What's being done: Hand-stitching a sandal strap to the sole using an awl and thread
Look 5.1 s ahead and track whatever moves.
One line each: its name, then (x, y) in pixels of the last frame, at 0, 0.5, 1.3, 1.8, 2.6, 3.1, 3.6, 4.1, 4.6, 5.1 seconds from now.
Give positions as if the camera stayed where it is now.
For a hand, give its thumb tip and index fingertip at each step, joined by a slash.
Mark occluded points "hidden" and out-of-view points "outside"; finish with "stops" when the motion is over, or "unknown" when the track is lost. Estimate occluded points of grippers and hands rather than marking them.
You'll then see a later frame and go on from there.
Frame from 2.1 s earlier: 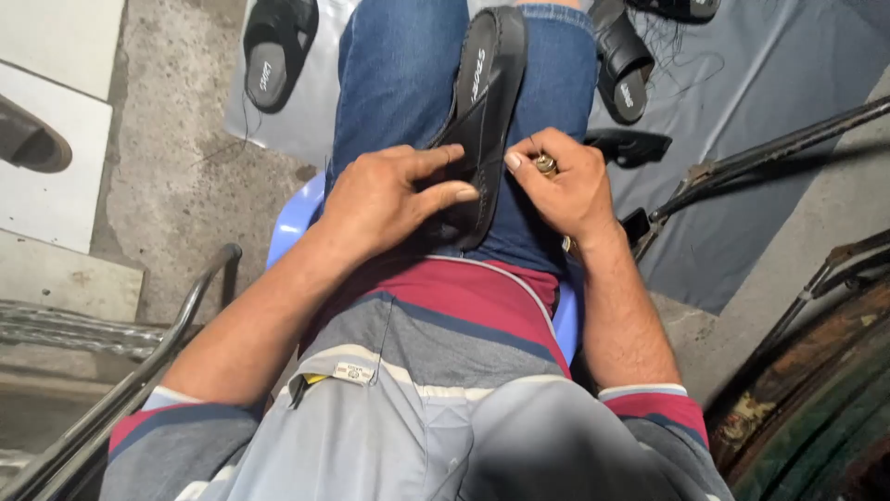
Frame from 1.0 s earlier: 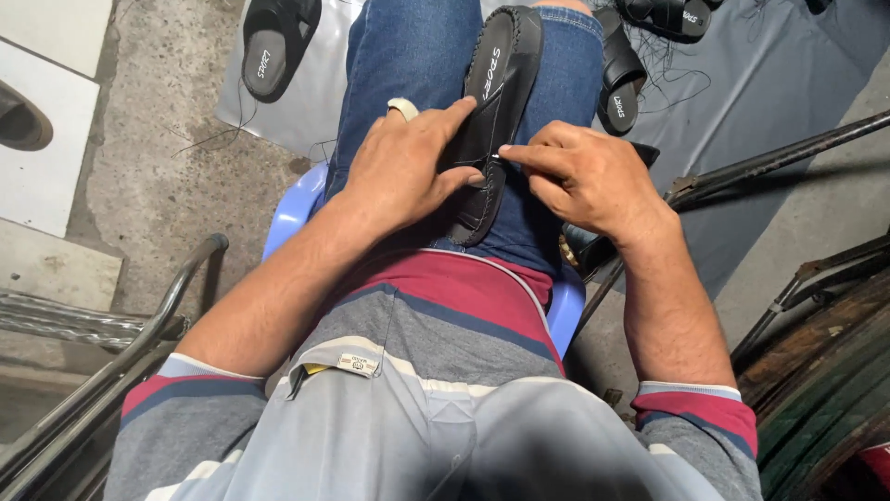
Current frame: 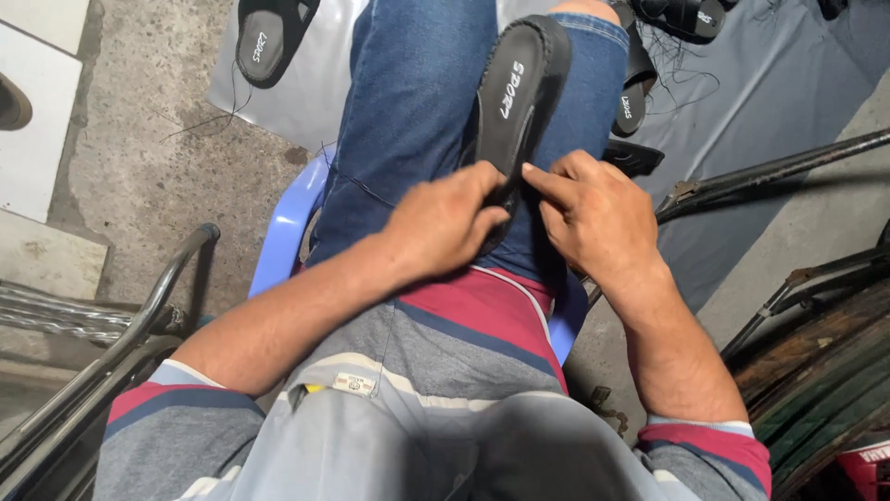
black cross-strap sandal: (509, 128) (512, 114) (490, 93) (489, 101) (506, 132) (506, 132) (513, 135) (512, 136) (513, 136) (519, 140)
left hand: (501, 214)/(499, 189) (491, 207)/(498, 200) (455, 162)/(471, 180) (451, 165)/(464, 182) (450, 225)/(447, 181) (480, 283)/(482, 279) (480, 200)/(481, 156) (484, 172)/(478, 174) (491, 182)/(485, 169) (490, 183)/(474, 192)
right hand: (550, 199)/(524, 173) (551, 192)/(528, 173) (526, 164)/(513, 161) (517, 163)/(507, 159) (583, 181)/(583, 153) (499, 230)/(491, 213) (505, 240)/(489, 208) (501, 245)/(485, 195) (510, 242)/(499, 194) (497, 280)/(495, 279)

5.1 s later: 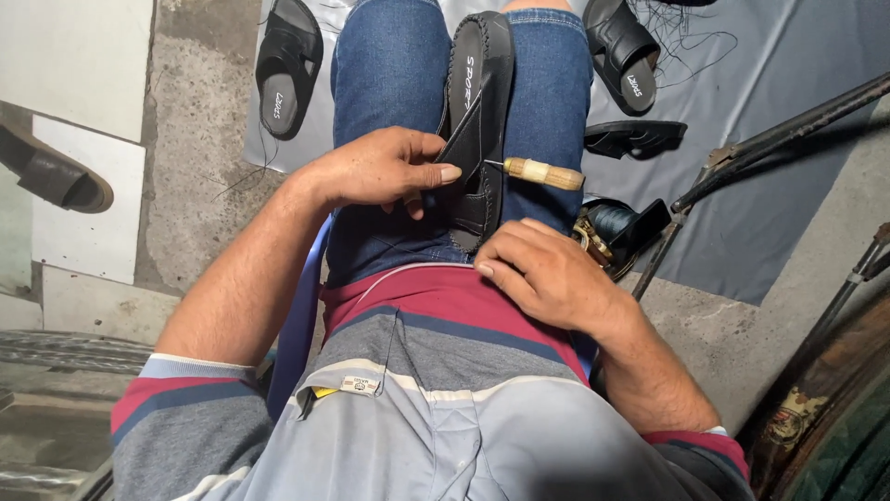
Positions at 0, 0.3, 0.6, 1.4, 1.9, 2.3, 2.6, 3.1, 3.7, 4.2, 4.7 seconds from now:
black stitching thread: hidden hidden hidden (484, 243) (513, 257) (491, 250) (486, 230) (476, 199) (463, 170) (462, 171) (464, 179)
left hand: (455, 176)/(446, 188) (455, 172)/(449, 183) (444, 165)/(442, 139) (445, 214)/(449, 213) (499, 256)/(518, 242) (490, 277)/(494, 269) (471, 241)/(477, 234) (462, 204)/(463, 219) (409, 143)/(419, 158) (435, 160)/(438, 184) (439, 168)/(443, 192)
right hand: (473, 265)/(473, 265) (491, 235)/(511, 216) (475, 203)/(499, 199) (509, 245)/(508, 238) (515, 278)/(517, 265) (511, 227)/(502, 236) (501, 231)/(494, 212) (492, 209)/(485, 197) (509, 194)/(506, 194) (489, 186)/(484, 180) (487, 189)/(480, 179)

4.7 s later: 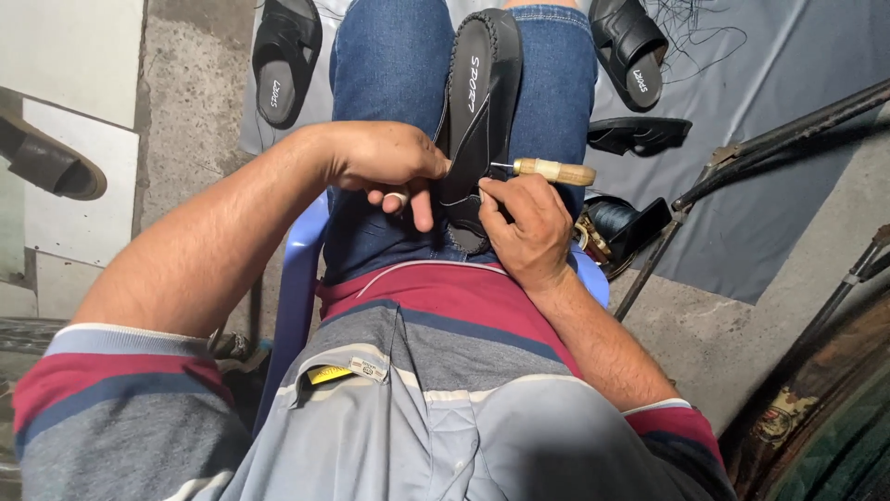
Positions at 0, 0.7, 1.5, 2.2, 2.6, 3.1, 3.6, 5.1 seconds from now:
wooden-handled awl: (549, 171) (549, 171) (549, 171) (549, 171) (549, 171) (550, 169) (549, 170) (508, 178)
black stitching thread: (466, 181) (465, 185) (466, 184) (468, 185) (462, 189) (460, 183) (420, 137) (427, 172)
left hand: (441, 170)/(444, 195) (442, 167)/(455, 178) (447, 166)/(455, 176) (446, 169)/(460, 188) (451, 171)/(460, 183) (447, 167)/(450, 181) (392, 105)/(405, 113) (411, 184)/(413, 179)
right hand: (489, 193)/(483, 182) (490, 192)/(487, 182) (489, 189)/(483, 179) (492, 188)/(491, 181) (483, 191)/(479, 180) (528, 196)/(528, 183) (579, 193)/(577, 181) (509, 171)/(482, 150)

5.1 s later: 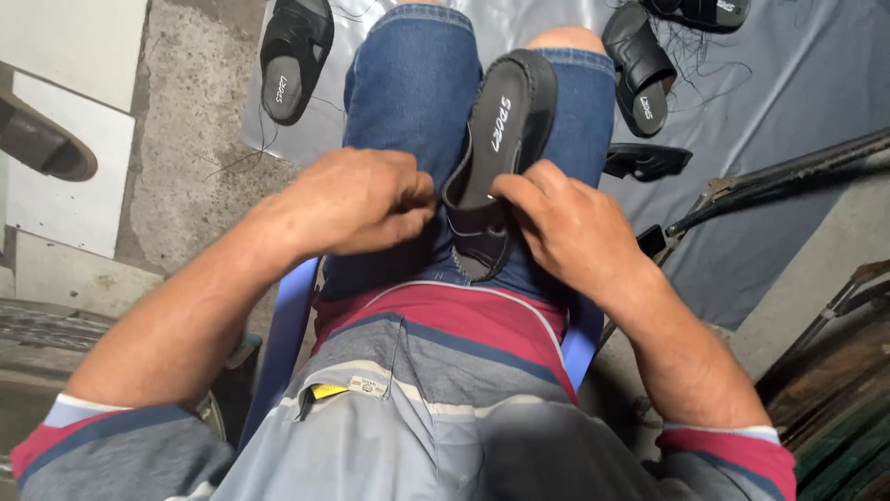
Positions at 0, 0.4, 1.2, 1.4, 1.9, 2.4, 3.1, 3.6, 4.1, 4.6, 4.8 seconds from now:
black cross-strap sandal: (496, 164) (501, 134) (490, 146) (493, 153) (495, 159) (501, 158) (496, 173) (497, 185) (496, 184) (489, 188) (489, 188)
wooden-handled awl: (517, 210) (520, 210) (525, 209) (525, 228) (533, 222) (589, 235) (573, 251) (577, 212) (567, 210) (549, 246) (511, 242)
black stitching thread: (442, 206) (481, 159) (458, 154) hidden hidden hidden (527, 232) (524, 208) (526, 221) (482, 244) (466, 244)
left hand: (426, 218)/(426, 211) (471, 163)/(486, 159) (457, 164)/(459, 131) (458, 177)/(457, 147) (459, 197)/(468, 174) (478, 193)/(481, 149) (498, 204)/(480, 166) (483, 228)/(479, 176) (491, 201)/(474, 203) (459, 241)/(436, 234) (468, 267)/(452, 249)
right hand: (522, 209)/(498, 187) (515, 195)/(491, 173) (514, 211)/(507, 172) (511, 217)/(500, 194) (523, 234)/(503, 199) (547, 245)/(572, 174) (547, 261)/(567, 260) (537, 215)/(557, 184) (551, 205)/(532, 222) (517, 244)/(499, 237) (506, 247)/(483, 230)

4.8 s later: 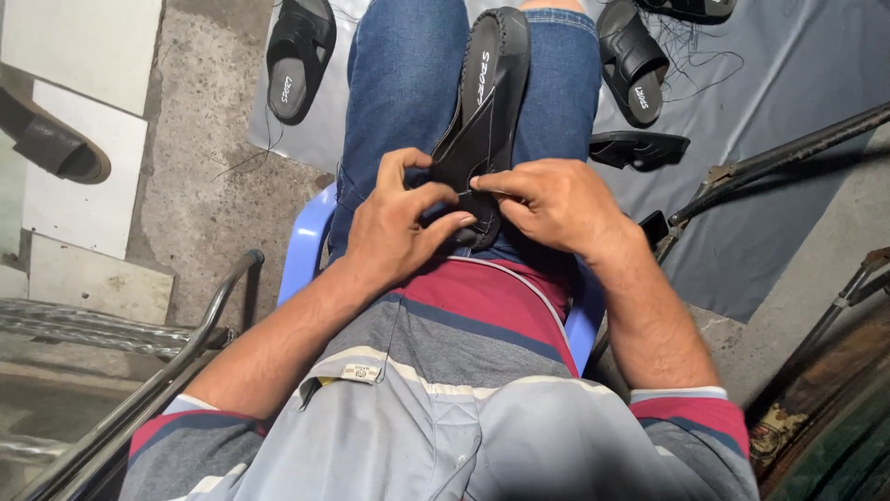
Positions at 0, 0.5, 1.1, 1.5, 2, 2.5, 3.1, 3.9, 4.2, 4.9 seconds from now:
black cross-strap sandal: (483, 128) (483, 128) (483, 128) (483, 128) (483, 128) (483, 128) (504, 140) (502, 131) (502, 131) (492, 124)
wooden-handled awl: (509, 195) (468, 183) (496, 172) (490, 186) hidden hidden (544, 175) (549, 171) stops
black stitching thread: (464, 193) (459, 193) (464, 191) (460, 193) (467, 196) (479, 167) (502, 166) (510, 163) (510, 161) (505, 155)
left hand: (466, 217)/(451, 200) (445, 198)/(436, 191) (471, 248)/(449, 234) (464, 251)/(456, 252) (414, 222)/(424, 229) (345, 145)/(355, 137) (457, 170)/(479, 173) outside/(367, 18) (463, 94)/(466, 106) (473, 121)/(477, 120)
right hand: (503, 195)/(480, 179) (497, 181)/(506, 184) (498, 188)/(497, 179) (500, 193)/(483, 184) (515, 170)/(511, 162) unknown

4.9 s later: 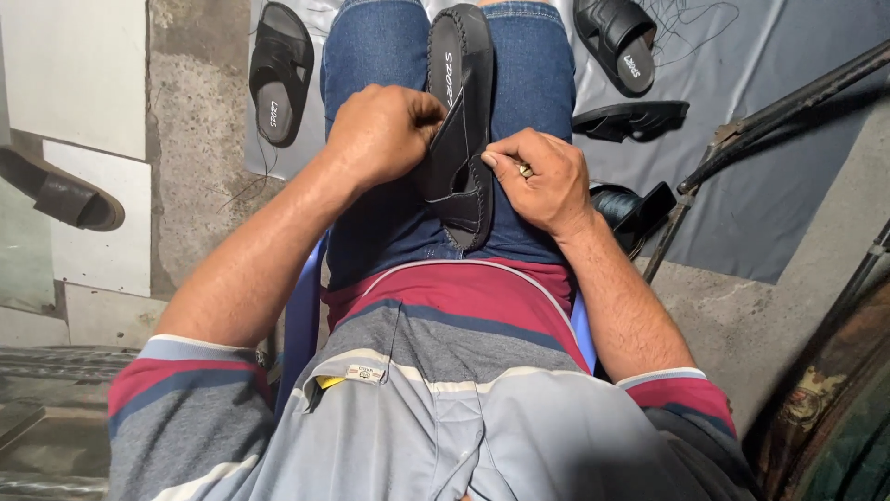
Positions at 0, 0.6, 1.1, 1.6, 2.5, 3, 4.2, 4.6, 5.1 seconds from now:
wooden-handled awl: (524, 170) (525, 175) (504, 167) (499, 168) (483, 167) (473, 167) stops
black stitching thread: (476, 156) hidden hidden hidden hidden hidden (443, 136) (434, 149) (437, 160)
left hand: (439, 127)/(444, 125) (428, 174)/(421, 116) (431, 160)/(433, 167) (431, 157)/(435, 164) (459, 179)/(464, 170) (416, 179)/(429, 166) (428, 161)/(436, 142) (432, 169)/(429, 133) (447, 177)/(434, 152)
right hand: (489, 155)/(494, 156) (521, 180)/(499, 152) (503, 169)/(486, 158) (503, 170)/(479, 160) (482, 172)/(474, 163) (479, 169)/(473, 161) (479, 177)/(473, 157) (485, 173)/(475, 155) (482, 171)/(454, 139)

